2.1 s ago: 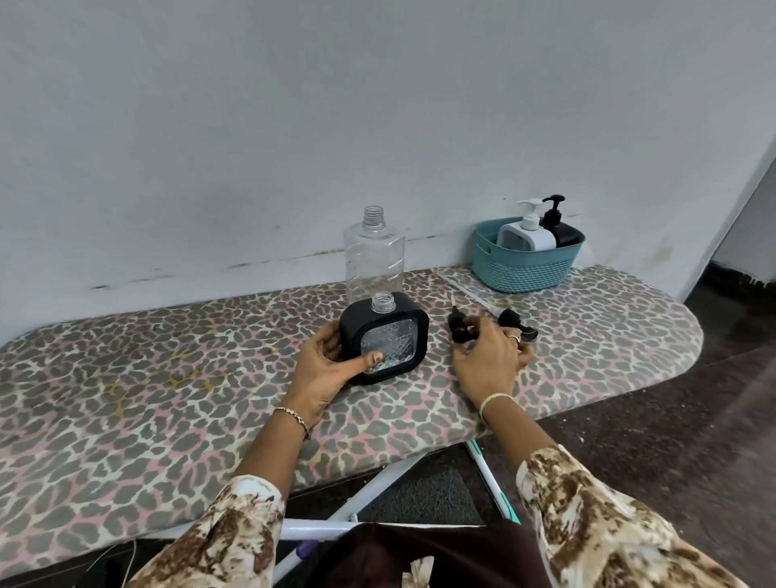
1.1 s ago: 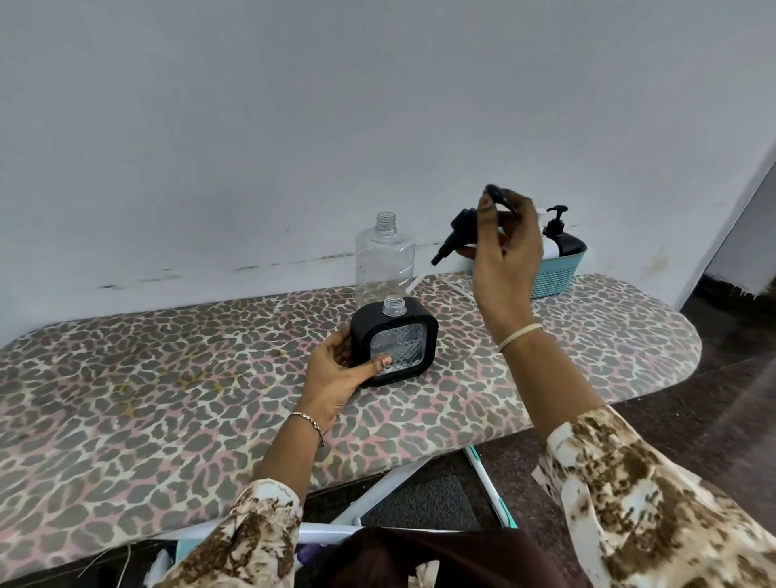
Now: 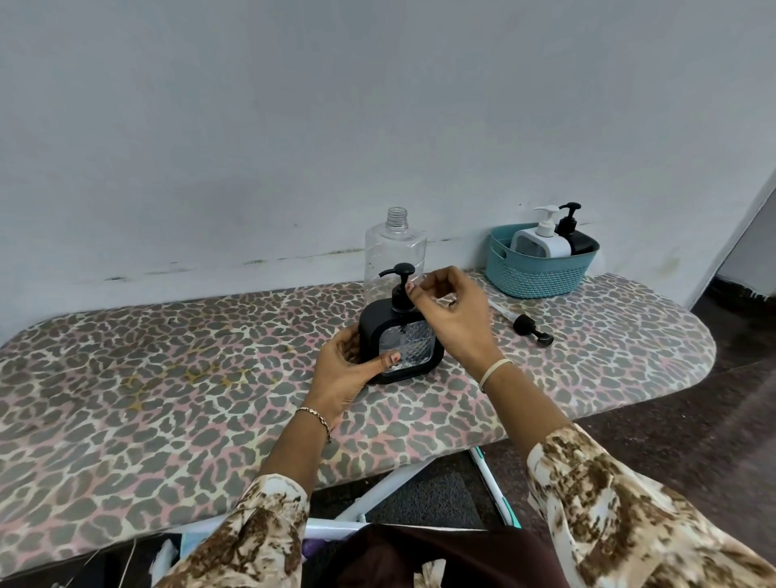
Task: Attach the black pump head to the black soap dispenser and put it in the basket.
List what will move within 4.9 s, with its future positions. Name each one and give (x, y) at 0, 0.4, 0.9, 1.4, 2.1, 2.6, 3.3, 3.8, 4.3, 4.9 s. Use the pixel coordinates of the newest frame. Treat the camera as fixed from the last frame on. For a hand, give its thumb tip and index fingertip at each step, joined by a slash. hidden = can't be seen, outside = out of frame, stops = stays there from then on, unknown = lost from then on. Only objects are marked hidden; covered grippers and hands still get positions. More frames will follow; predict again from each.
black square soap dispenser: (401, 342) (402, 341) (401, 341) (400, 341) (400, 340) (401, 341) (402, 341) (423, 344) (509, 276) (538, 216)
black pump head with short tube: (403, 289) (405, 289) (406, 288) (406, 290) (408, 288) (408, 288) (406, 289) (426, 288) (526, 219) (559, 168)
left hand: (399, 360)/(373, 329) (401, 361)/(374, 329) (401, 361)/(377, 330) (401, 362)/(377, 330) (401, 362)/(376, 332) (400, 362)/(377, 329) (398, 363)/(376, 332) (419, 363)/(393, 332) (495, 303)/(472, 264) (519, 271)/(506, 248)
right hand: (409, 285)/(421, 285) (423, 281)/(422, 275) (391, 291)/(406, 280) (395, 295)/(409, 281) (390, 298)/(404, 284) (399, 295)/(405, 283) (398, 312)/(406, 292) (447, 321)/(438, 301) (531, 250)/(537, 243) (553, 188)/(570, 197)

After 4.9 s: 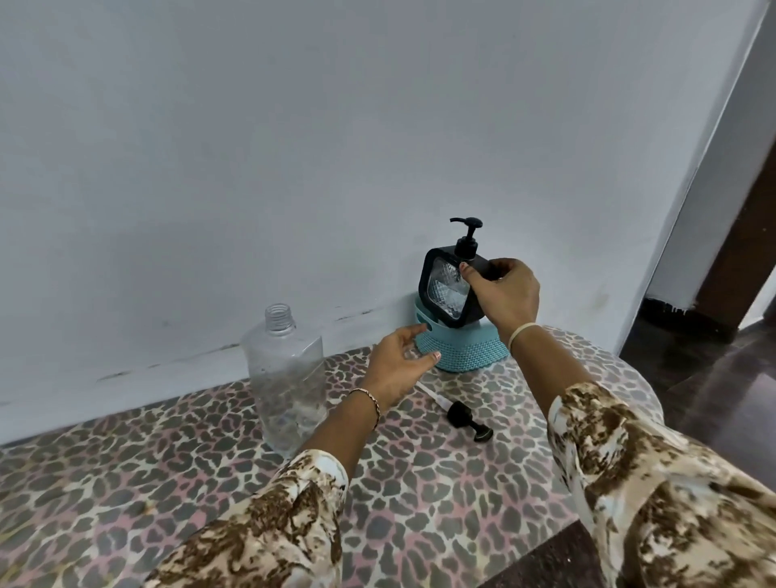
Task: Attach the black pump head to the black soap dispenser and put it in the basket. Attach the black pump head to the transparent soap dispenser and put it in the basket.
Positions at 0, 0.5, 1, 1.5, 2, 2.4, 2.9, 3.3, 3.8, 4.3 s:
black square soap dispenser: (455, 287) (443, 303) (445, 314) stops
black pump head with short tube: (467, 239) (447, 269) (449, 289) stops
black pump head with long tube: (463, 417) (463, 417) (463, 417) (463, 417) (459, 420) (461, 413) (483, 298) (425, 164) (342, 159) (284, 239)
left hand: (442, 355)/(426, 324) (447, 364)/(428, 328) (433, 377)/(421, 342) (427, 410)/(402, 374) (426, 447)/(395, 413) (421, 451)/(393, 418) (344, 390)/(316, 369) (309, 369)/(231, 328) (328, 363)/(251, 309) (326, 370)/(265, 317)
right hand: (466, 258)/(486, 264) (446, 290)/(473, 287) (453, 314)/(471, 318) (461, 348)/(489, 333) (459, 433)/(479, 428) (458, 424)/(482, 405) (498, 273)/(512, 276) (447, 110)/(459, 121) (339, 112)/(357, 119) (259, 210)/(284, 209)

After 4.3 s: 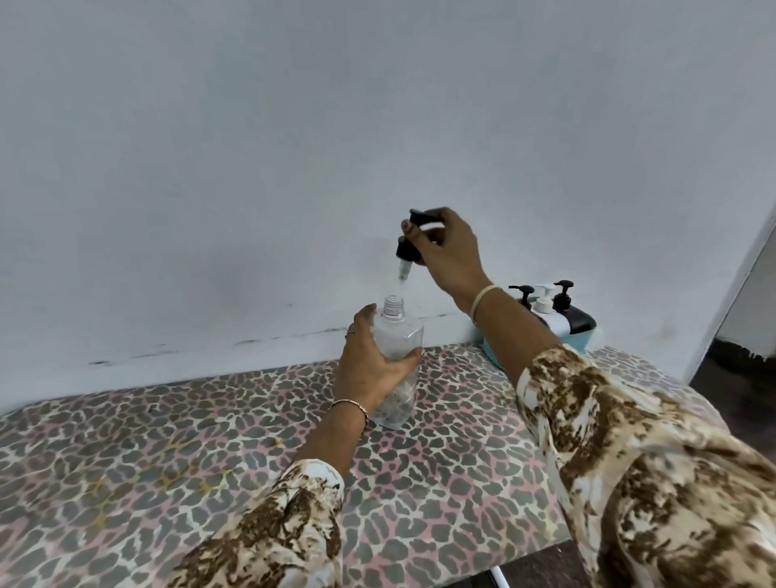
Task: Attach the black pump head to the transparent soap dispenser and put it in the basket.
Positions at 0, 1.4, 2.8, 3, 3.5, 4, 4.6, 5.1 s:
transparent soap dispenser bottle: (396, 364) (398, 380) (398, 380) (397, 382) (396, 381) (397, 381) (398, 378) (434, 339)
black pump head with long tube: (411, 245) (398, 299) (404, 298) (403, 299) (399, 300) (404, 299) (404, 298) (440, 273)
left hand: (424, 353)/(377, 306) (426, 368)/(395, 314) (425, 365)/(395, 313) (424, 365)/(394, 314) (424, 364)/(395, 314) (427, 363)/(395, 313) (432, 362)/(394, 313) (462, 328)/(429, 282)
right hand: (401, 222)/(412, 222) (391, 301)/(398, 297) (389, 305)/(397, 301) (384, 301)/(398, 296) (393, 300)/(394, 299) (388, 305)/(400, 304) (389, 303)/(401, 305) (425, 274)/(438, 274)

